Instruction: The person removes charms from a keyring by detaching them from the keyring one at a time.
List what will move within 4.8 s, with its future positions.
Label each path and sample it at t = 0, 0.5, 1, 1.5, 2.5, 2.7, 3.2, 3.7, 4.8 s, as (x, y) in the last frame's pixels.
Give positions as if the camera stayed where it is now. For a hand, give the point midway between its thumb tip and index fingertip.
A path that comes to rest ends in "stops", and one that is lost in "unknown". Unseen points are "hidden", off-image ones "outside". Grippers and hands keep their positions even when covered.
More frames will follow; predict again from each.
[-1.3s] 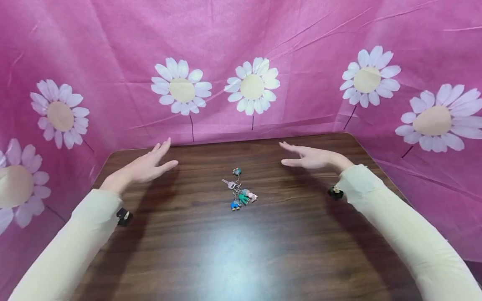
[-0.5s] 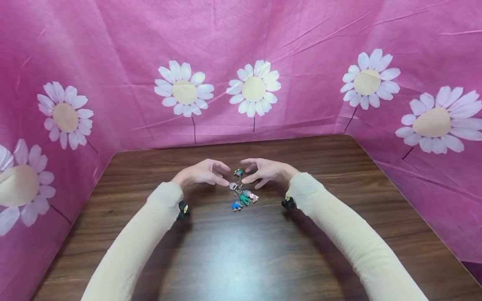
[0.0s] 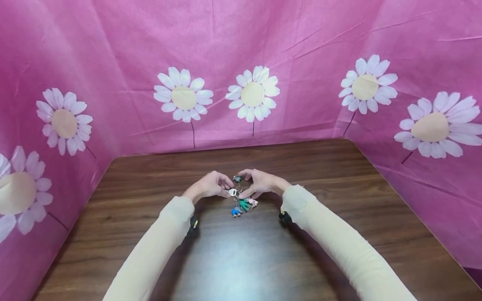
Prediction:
keyring with key and colorful charms: (241, 201) (241, 202) (242, 202) (242, 203) (248, 191) (251, 199) (252, 203) (249, 204) (245, 208)
small teal charm with ring: (237, 179) (237, 179) (237, 179) (237, 179) hidden hidden hidden hidden (265, 195)
left hand: (235, 193) (235, 195) (235, 195) (236, 194) (230, 186) (237, 196) (244, 205) (242, 198) (242, 199)
right hand: (243, 187) (242, 186) (241, 186) (239, 188) (250, 194) (255, 199) (254, 202) stops

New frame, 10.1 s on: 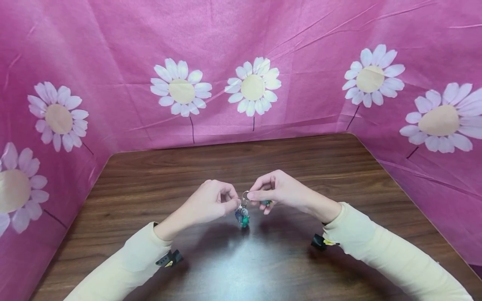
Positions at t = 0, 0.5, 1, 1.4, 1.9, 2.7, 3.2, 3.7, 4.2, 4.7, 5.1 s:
keyring with key and colorful charms: (242, 213) (245, 204) (247, 205) (247, 211) (243, 204) (242, 208) (243, 211) (240, 210) (241, 213) (245, 200) (241, 207)
left hand: (243, 206) (245, 195) (246, 194) (247, 197) (244, 194) (244, 197) (246, 200) (244, 197) (244, 201) (244, 191) (243, 199)
right hand: (253, 199) (255, 195) (255, 195) (254, 196) (255, 194) (255, 195) (252, 198) (253, 196) (253, 203) (253, 190) (250, 197)

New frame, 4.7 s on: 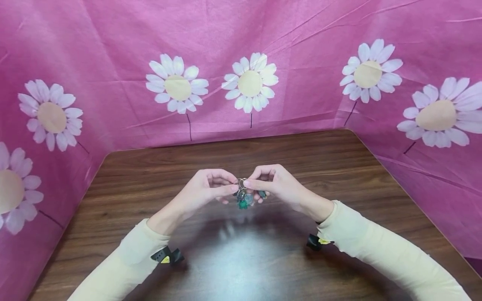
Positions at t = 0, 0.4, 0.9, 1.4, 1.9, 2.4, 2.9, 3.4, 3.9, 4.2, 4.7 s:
keyring with key and colorful charms: (243, 197) (239, 205) (238, 205) (241, 203) (243, 202) (241, 207) (244, 211) (244, 223) (245, 219) (243, 207) (241, 206)
small teal charm with ring: (262, 194) (263, 197) (263, 200) (263, 198) (264, 195) (264, 200) (267, 204) (266, 203) (265, 201) stops
left hand: (242, 189) (241, 196) (241, 195) (243, 192) (244, 192) (243, 199) (244, 205) (244, 216) (245, 213) (245, 199) (243, 195)
right hand: (251, 187) (248, 194) (247, 195) (246, 193) (249, 190) (248, 197) (251, 204) (252, 215) (251, 210) (248, 195) (247, 194)

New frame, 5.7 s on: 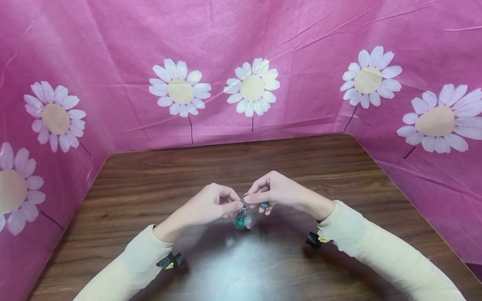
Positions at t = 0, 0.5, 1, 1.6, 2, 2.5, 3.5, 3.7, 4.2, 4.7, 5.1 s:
keyring with key and colorful charms: (242, 217) (242, 207) (239, 209) (239, 211) (241, 202) (238, 204) (240, 205) (241, 207) (243, 207) (244, 210) (239, 202)
small teal charm with ring: (265, 206) (262, 201) (263, 199) (262, 202) (264, 194) (263, 194) (265, 196) (265, 197) (264, 197) (263, 198) (262, 192)
left hand: (246, 210) (245, 199) (244, 198) (243, 201) (246, 194) (245, 192) (247, 196) (247, 197) (248, 197) (248, 199) (236, 191)
right hand: (249, 203) (248, 195) (248, 189) (248, 194) (251, 185) (251, 185) (250, 188) (250, 190) (251, 190) (253, 189) (262, 178)

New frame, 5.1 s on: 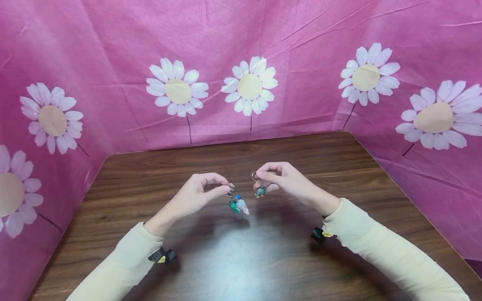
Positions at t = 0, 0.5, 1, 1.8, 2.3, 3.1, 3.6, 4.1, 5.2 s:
keyring with key and colorful charms: (237, 201) (222, 199) (223, 205) (225, 206) (225, 206) (226, 206) (227, 202) (234, 199) (244, 199)
small teal charm with ring: (261, 191) (272, 183) (275, 187) (275, 186) (275, 186) (276, 186) (274, 187) hidden hidden
left hand: (234, 190) (222, 187) (225, 194) (226, 194) (226, 195) (227, 195) (231, 192) (239, 187) (244, 193)
right hand: (260, 177) (274, 169) (275, 174) (276, 174) (276, 173) (278, 173) (273, 170) (247, 188) (248, 187)

